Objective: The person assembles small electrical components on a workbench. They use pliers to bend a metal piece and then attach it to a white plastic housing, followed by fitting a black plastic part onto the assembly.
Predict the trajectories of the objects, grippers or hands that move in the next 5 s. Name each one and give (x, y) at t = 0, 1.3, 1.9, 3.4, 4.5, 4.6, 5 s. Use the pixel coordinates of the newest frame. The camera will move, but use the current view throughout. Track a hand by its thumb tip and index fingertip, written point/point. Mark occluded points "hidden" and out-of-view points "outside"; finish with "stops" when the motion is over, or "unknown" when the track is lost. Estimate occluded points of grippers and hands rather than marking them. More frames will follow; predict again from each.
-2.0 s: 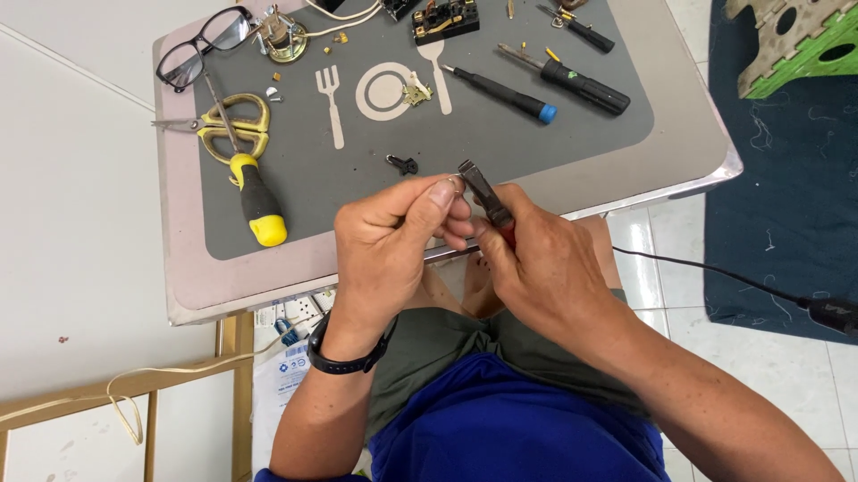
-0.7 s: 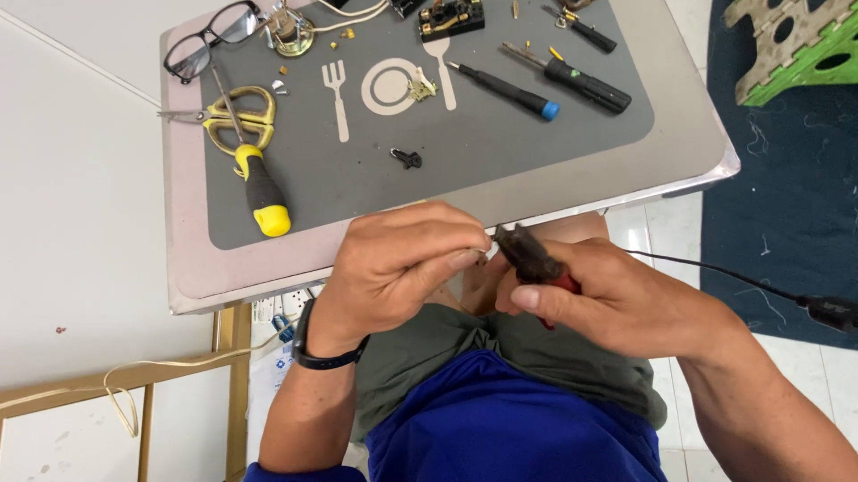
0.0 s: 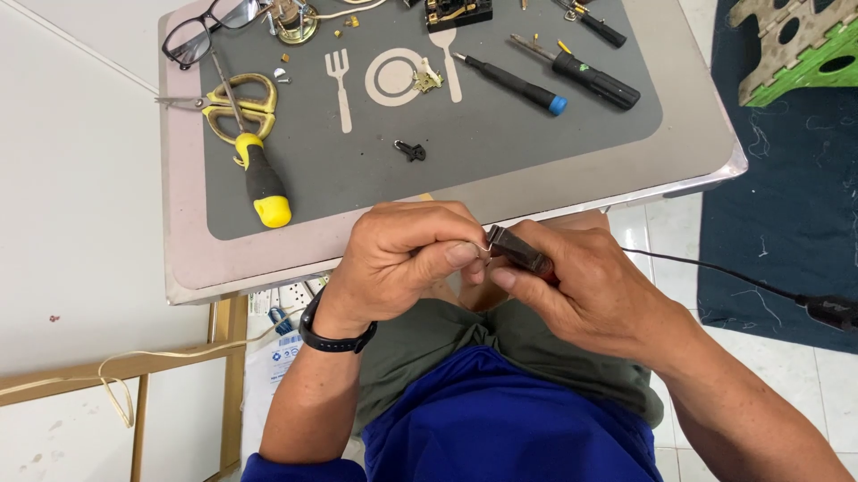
red-handled pliers: (536, 264) (585, 302) (591, 237) (541, 352) (558, 345) (558, 345) (564, 342)
small bent metal wire spring: (485, 252) (506, 304) (476, 240) (480, 290) (481, 299) stops
left hand: (472, 246)/(485, 257) (496, 309)/(506, 303) (463, 241)/(477, 234) (459, 293)/(479, 278) (465, 302)/(466, 305) (465, 300)/(466, 303) (473, 305)/(483, 294)
right hand: (493, 269)/(525, 274) (540, 350)/(557, 329) (554, 257)/(537, 220) (535, 366)/(504, 398) (535, 356)/(518, 394) (538, 357)/(515, 392) (540, 358)/(506, 386)

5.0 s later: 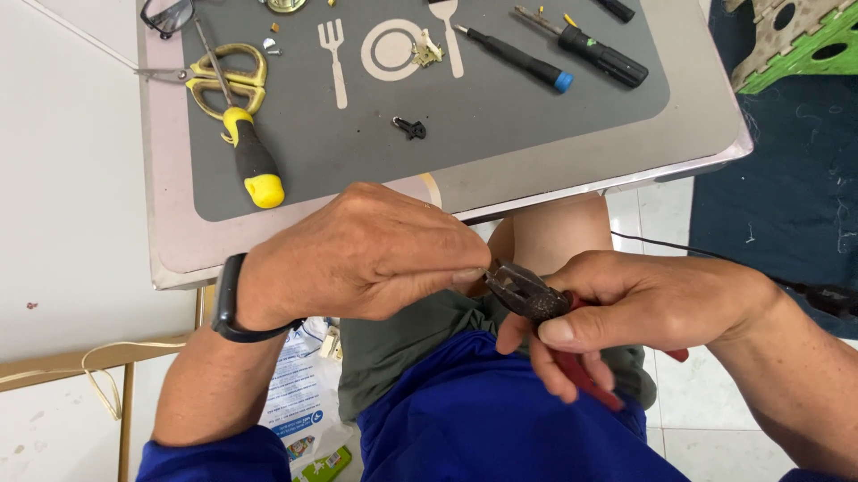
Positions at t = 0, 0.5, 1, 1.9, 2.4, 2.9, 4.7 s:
red-handled pliers: (568, 317) (568, 316) (575, 320) (580, 325) (582, 327) (583, 327) (665, 61)
small bent metal wire spring: (489, 272) (490, 270) (492, 275) (502, 289) (497, 290) (499, 290) hidden
left hand: (477, 279)/(488, 267) (476, 274)/(485, 275) (472, 281)/(490, 261) (484, 288)/(492, 288) (484, 292)/(491, 284) (484, 295)/(492, 290) (360, 112)/(370, 132)
right hand: (545, 334)/(508, 364) (545, 333)/(513, 367) (554, 336)/(508, 367) (567, 349)/(526, 378) (560, 345)/(527, 377) (559, 349)/(529, 380) (565, 150)/(551, 110)

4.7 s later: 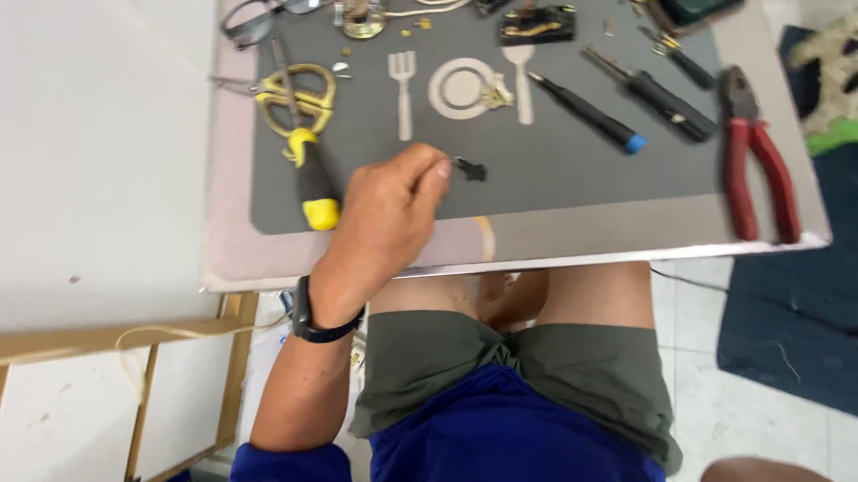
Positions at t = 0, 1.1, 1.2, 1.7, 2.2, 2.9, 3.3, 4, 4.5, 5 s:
small bent metal wire spring: hidden (540, 177) (532, 180) (528, 175) (525, 169) (517, 154) (518, 149) (510, 148) (531, 155) (551, 172)
black plastic lever with white tip: (471, 169) (480, 174) (481, 171) (518, 170) (516, 162) (507, 149) (500, 145) (493, 140) (508, 149) (516, 171)
left hand: (443, 162)/(448, 180) (465, 176)/(482, 165) (468, 173)/(480, 170) (505, 159)/(531, 151) (515, 143)/(515, 119) (502, 137)/(498, 118) (500, 163)/(488, 122) (500, 154)/(480, 111) (511, 166)/(495, 117) (509, 192)/(498, 129)
right hand: (681, 261)/(669, 215) (554, 177)/(548, 194) (546, 177)/(541, 198) (539, 167)/(540, 188) (537, 158)/(531, 177) (530, 144)/(521, 163) (531, 139)/(524, 162) (533, 142)/(514, 149) (544, 159)/(536, 155) (565, 168)/(553, 177)

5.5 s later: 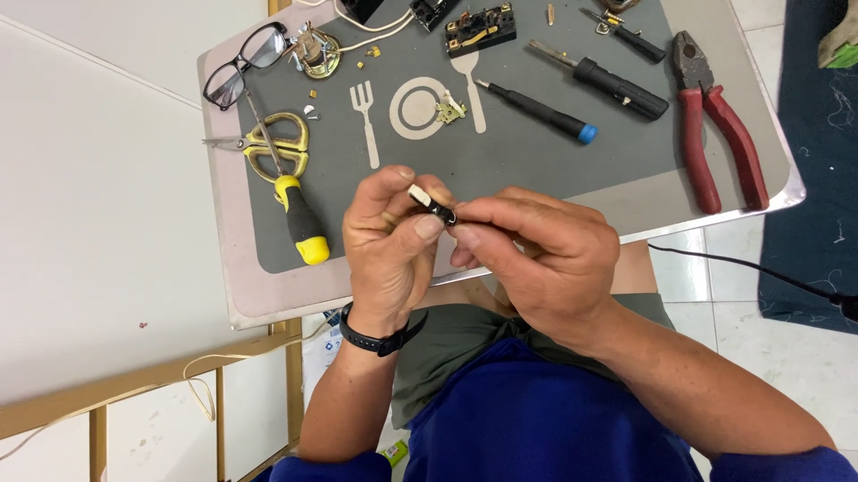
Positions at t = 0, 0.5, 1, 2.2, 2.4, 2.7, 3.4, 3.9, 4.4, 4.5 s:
small bent metal wire spring: (452, 220) (457, 219) (468, 221) (481, 193) (482, 192) (492, 191) hidden hidden (529, 194) (537, 185)
black plastic lever with white tip: (434, 206) (442, 214) (451, 208) (469, 176) (471, 177) (483, 180) (527, 203) (515, 205) (526, 177) (535, 168)
left hand: (435, 223)/(407, 177) (443, 230)/(412, 180) (448, 225)/(421, 172) (465, 197)/(455, 168) (468, 192)/(450, 150) (483, 200)/(472, 160) (518, 216)/(512, 174) (516, 223)/(505, 173) (489, 180)/(479, 141) (468, 158)/(459, 127)
right hand: (457, 225)/(452, 216) (466, 220)/(459, 220) (485, 216)/(469, 231) (495, 191)/(479, 200) (496, 187)/(482, 202) (495, 197)/(498, 210) (544, 207)/(537, 210) (529, 218)/(532, 227) (540, 184)/(540, 199) (548, 179)/(547, 191)

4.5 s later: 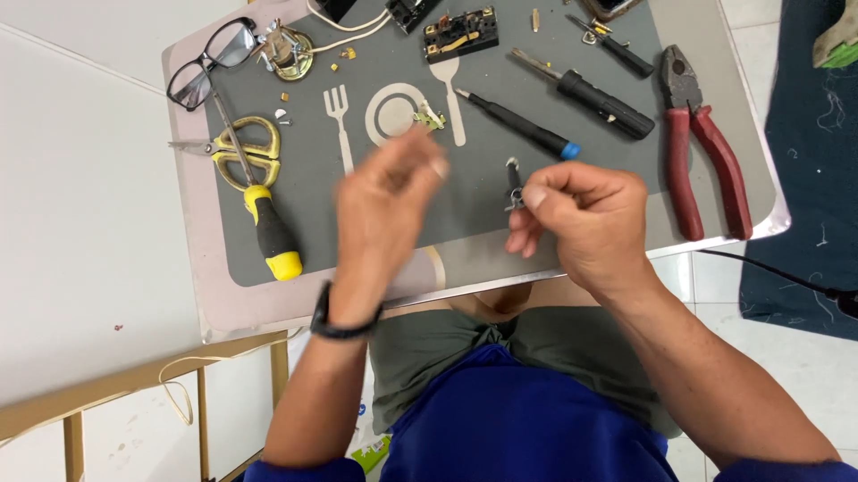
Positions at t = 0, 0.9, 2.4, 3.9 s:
small bent metal wire spring: (515, 199) (526, 177) (536, 186) (532, 238)
black plastic lever with white tip: (513, 182) (529, 157) (538, 167) (531, 210)
white plastic housing with brass plate: (428, 118) (467, 160) (424, 213) (519, 238)
left hand: (444, 169)/(435, 135) (456, 175)/(463, 172) (418, 227)/(392, 184) (510, 250)/(515, 233)
right hand: (527, 193)/(525, 206) (540, 174)/(538, 180) (550, 182)/(540, 197) (537, 219)/(537, 225)

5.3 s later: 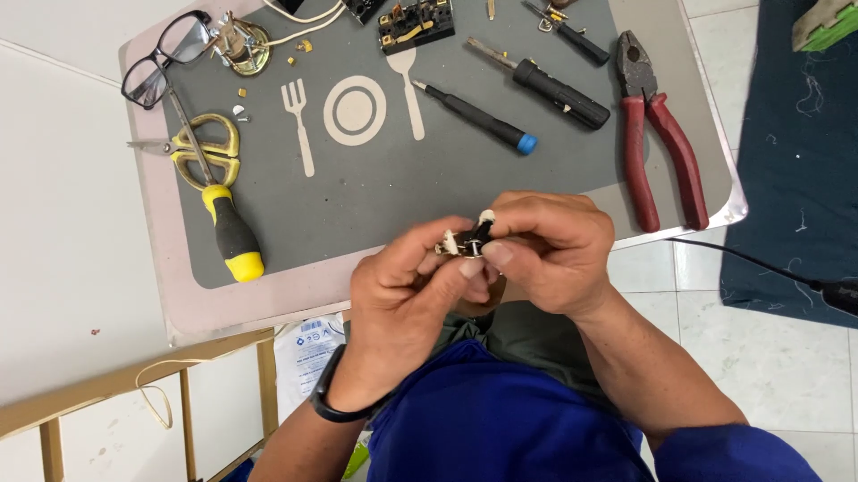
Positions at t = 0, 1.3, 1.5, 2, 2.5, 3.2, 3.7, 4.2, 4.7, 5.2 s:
black plastic lever with white tip: (481, 229) (471, 202) (470, 213) (468, 253) (480, 230) (482, 227) (485, 212) (468, 203) (457, 200) (461, 195)
white plastic housing with brass plate: (459, 246) (459, 243) (452, 246) (443, 262) (438, 243) (435, 244) (442, 229) (433, 225) (417, 216) (424, 207)
left hand: (472, 265)/(469, 225) (476, 285)/(467, 235) (460, 280)/(440, 206) (442, 260)/(464, 234) (454, 259)/(441, 210) (452, 247)/(422, 201) (442, 233)/(428, 200) (434, 225)/(429, 211) (442, 222)/(433, 203) (449, 221)/(450, 205)
right hand: (486, 238)/(488, 239) (478, 215)/(486, 226) (476, 226)/(476, 229) (464, 261)/(472, 235) (470, 247)/(472, 238) (482, 230)/(467, 232) (496, 208)/(470, 203) (474, 204)/(463, 160) (459, 207)/(450, 158) (480, 191)/(455, 168)

